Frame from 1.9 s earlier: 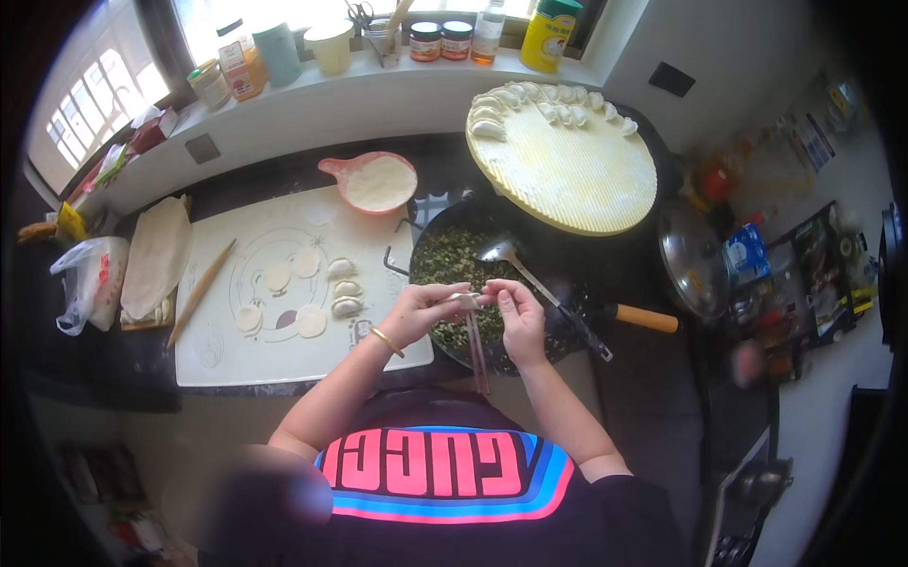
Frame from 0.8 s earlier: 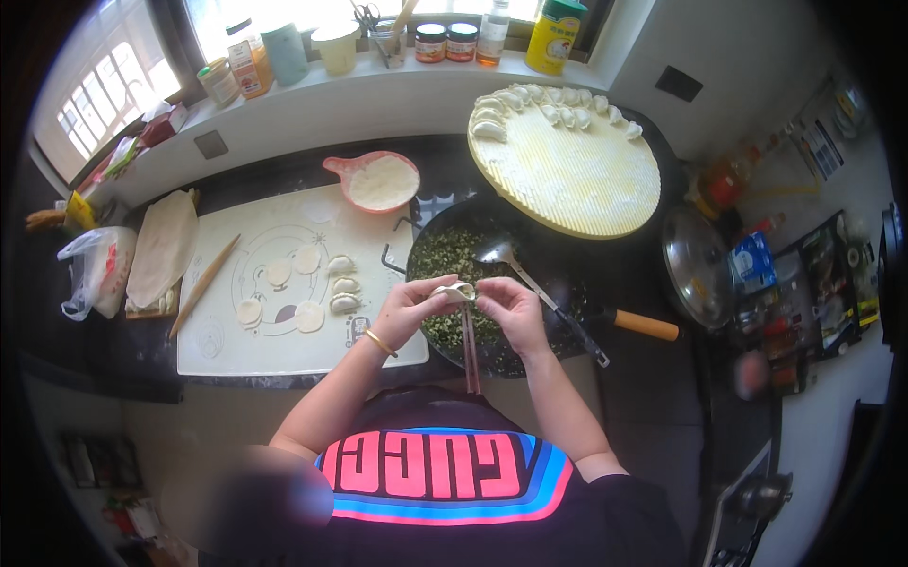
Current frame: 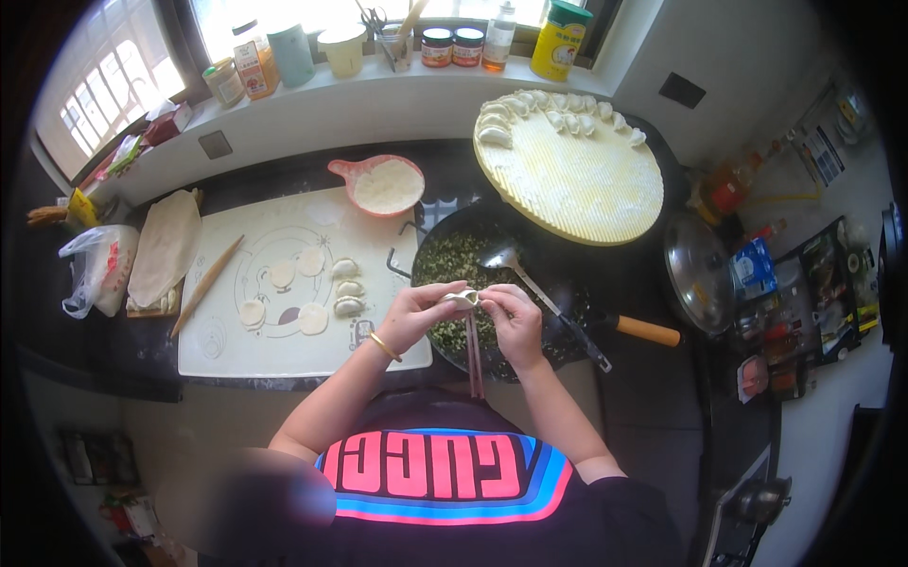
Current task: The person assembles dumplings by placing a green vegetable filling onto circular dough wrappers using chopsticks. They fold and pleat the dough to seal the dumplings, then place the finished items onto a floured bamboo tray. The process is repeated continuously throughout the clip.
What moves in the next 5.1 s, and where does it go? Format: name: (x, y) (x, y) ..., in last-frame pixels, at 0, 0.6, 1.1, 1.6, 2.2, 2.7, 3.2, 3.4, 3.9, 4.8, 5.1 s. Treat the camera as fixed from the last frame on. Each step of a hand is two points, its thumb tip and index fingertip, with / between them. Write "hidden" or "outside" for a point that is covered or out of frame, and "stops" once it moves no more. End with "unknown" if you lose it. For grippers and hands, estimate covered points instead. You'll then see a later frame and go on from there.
left hand: (454, 304)/(465, 284) (459, 305)/(470, 283) (462, 307)/(473, 285) (467, 308)/(477, 286) (471, 310)/(478, 283) (470, 311)/(473, 279) (471, 318)/(473, 272) (474, 317)/(473, 276) (473, 308)/(478, 279) (474, 312)/(481, 293) (471, 317)/(477, 302)
right hand: (484, 304)/(484, 297) (483, 297)/(485, 295) (484, 297)/(485, 293) (486, 297)/(487, 290) (498, 291)/(497, 287) (490, 299)/(489, 290) (484, 297)/(484, 292) (482, 298)/(481, 293) (482, 293)/(482, 288) stops

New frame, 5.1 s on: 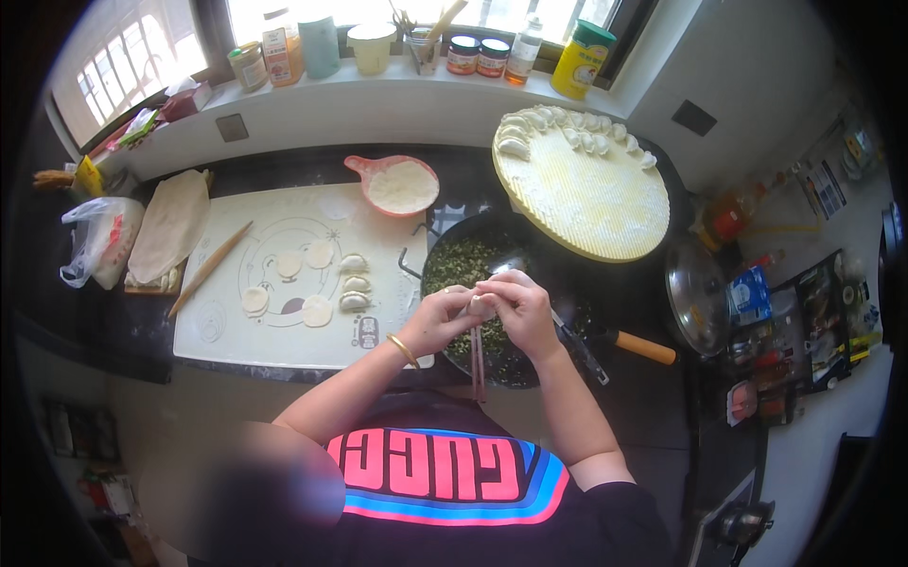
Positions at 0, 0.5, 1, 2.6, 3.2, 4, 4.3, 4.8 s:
left hand: (478, 321)/(485, 307) (478, 320)/(474, 264) (472, 319)/(469, 271) (473, 318)/(479, 289) stops
right hand: (489, 296)/(485, 290) (482, 293)/(483, 290) (478, 294)/(481, 294) (478, 303)/(480, 302) (483, 304)/(487, 305) (487, 310)/(488, 311) (482, 305)/(483, 305) (488, 305)/(489, 303)

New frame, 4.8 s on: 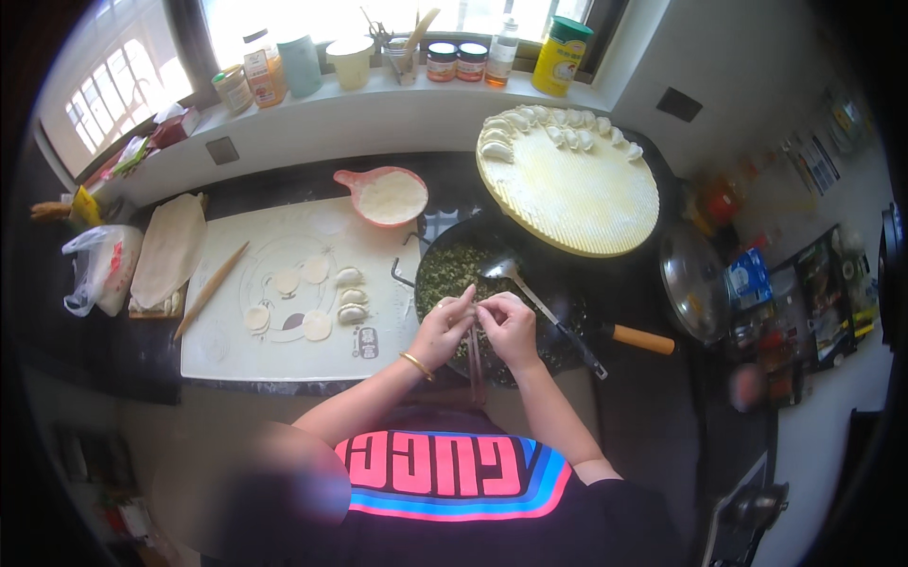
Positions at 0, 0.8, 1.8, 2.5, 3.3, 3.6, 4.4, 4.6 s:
white folded dumpling: (472, 312) (461, 328) (348, 249) stops
round dough wrapper: (315, 269) (315, 269) (315, 269) (309, 273) (302, 280) (363, 306) (423, 330) (425, 331)
pair of brown chopsticks: (475, 364) (475, 364) (475, 364) (475, 364) (478, 371) (478, 373) (505, 299) (509, 328)
left hand: (471, 322)/(475, 289) (452, 314)/(461, 310) (359, 261)/(363, 248) (328, 279)/(327, 267) (335, 270)/(348, 268) (372, 286)/(397, 281) (398, 314)/(413, 303) (401, 318)/(417, 306)
right hand: (480, 308)/(482, 306) (461, 312)/(467, 313) (387, 326)/(398, 299) (386, 313)/(390, 292) (384, 275)/(384, 270) (480, 348)/(471, 342) (495, 295)/(493, 291) (509, 322)/(505, 318)

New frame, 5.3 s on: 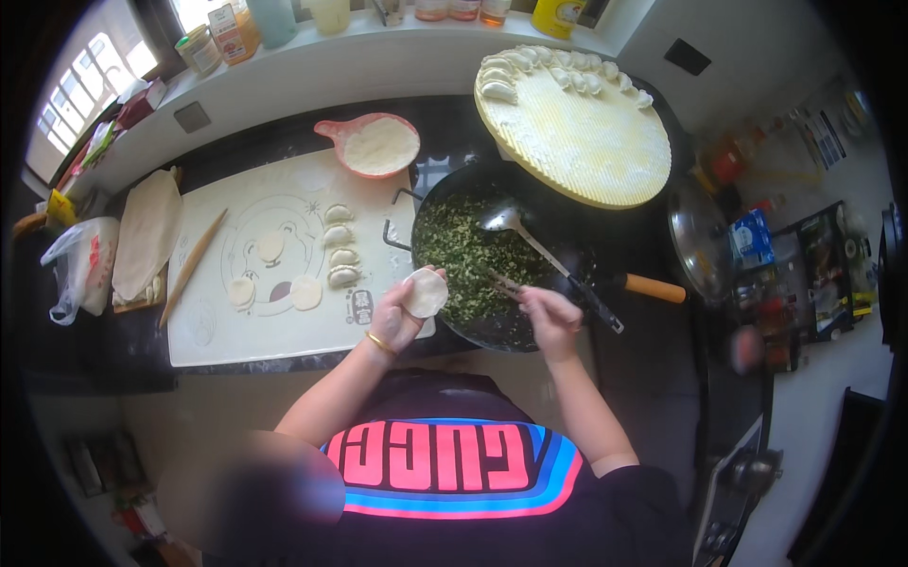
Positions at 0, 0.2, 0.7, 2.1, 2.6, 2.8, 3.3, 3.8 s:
round dough wrapper: (424, 292) (422, 292) (420, 288) (460, 239) (455, 247) (457, 252) (462, 263) (466, 272)
pair of brown chopsticks: (528, 295) (563, 294) (518, 273) (529, 292) (550, 274) (556, 260) (541, 264) (545, 266)
left hand: (410, 279)/(431, 268) (410, 277)/(430, 266) (399, 272)/(425, 262) (423, 207)/(468, 213) (416, 209)/(462, 222) (418, 211)/(465, 226) (427, 214)/(476, 238) (436, 220)/(486, 253)
right hand: (528, 298)/(526, 293) (562, 279)/(557, 278) (537, 261)/(528, 265) (531, 308)/(537, 298) (579, 271)/(571, 265) (594, 255)/(582, 254) (592, 247)/(579, 254) (594, 238)/(581, 251)

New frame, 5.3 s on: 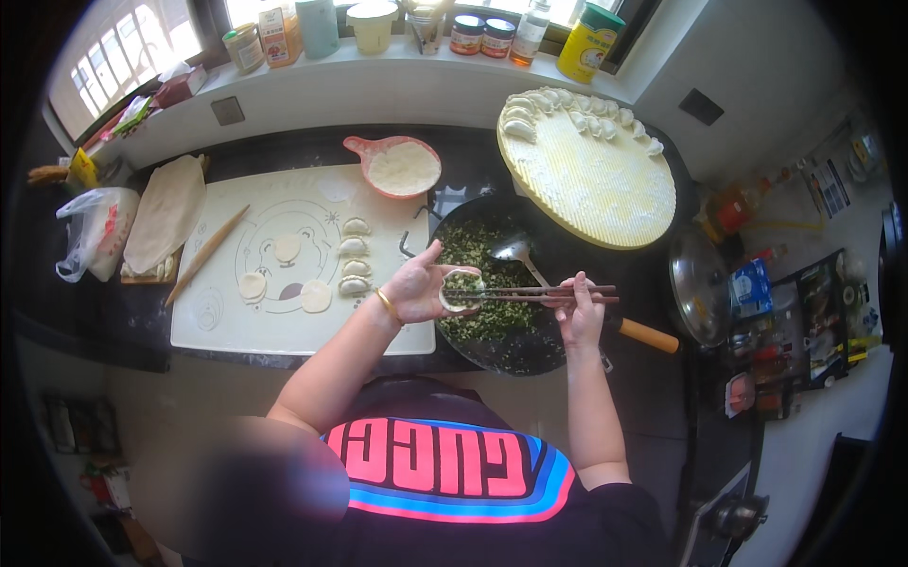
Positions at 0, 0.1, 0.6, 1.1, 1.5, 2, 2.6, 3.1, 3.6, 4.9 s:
round dough wrapper: (461, 291) (461, 291) (461, 291) (462, 294) (439, 282) (458, 292) (465, 289) (476, 293) (490, 280) (493, 283)
pair of brown chopsticks: (536, 293) (537, 290) (539, 300) (535, 295) (526, 324) (494, 347) stops
left hand: (438, 240)/(482, 272) (437, 241)/(482, 273) (434, 238)/(481, 272) (438, 245)/(480, 276) (416, 244)/(455, 265) (437, 244)/(481, 272) (476, 310)/(490, 274) (484, 305)/(498, 268) (481, 284)/(488, 269) (485, 287)/(491, 273)
right hand: (586, 275)/(570, 284) (590, 275)/(572, 284) (587, 278)/(571, 290) (582, 278)/(567, 288) (527, 325)/(526, 321) (477, 315)/(477, 305) (483, 294)/(486, 282) (492, 294)/(496, 287) (502, 280)/(501, 277) (505, 296)/(508, 288)

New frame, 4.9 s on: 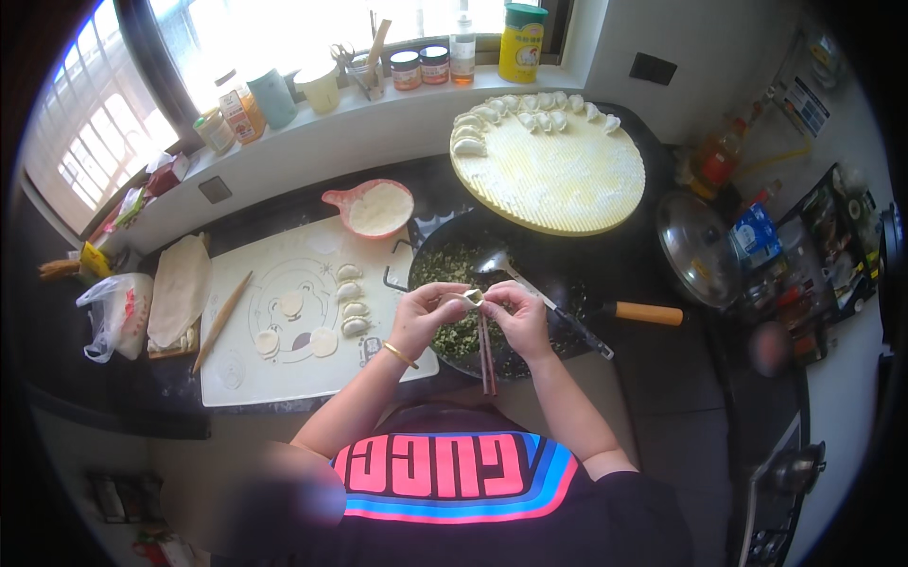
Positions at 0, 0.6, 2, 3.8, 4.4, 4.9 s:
right hand: (483, 307)/(485, 299) (484, 308)/(486, 299) (482, 298)/(482, 294) (467, 291)/(464, 286) stops

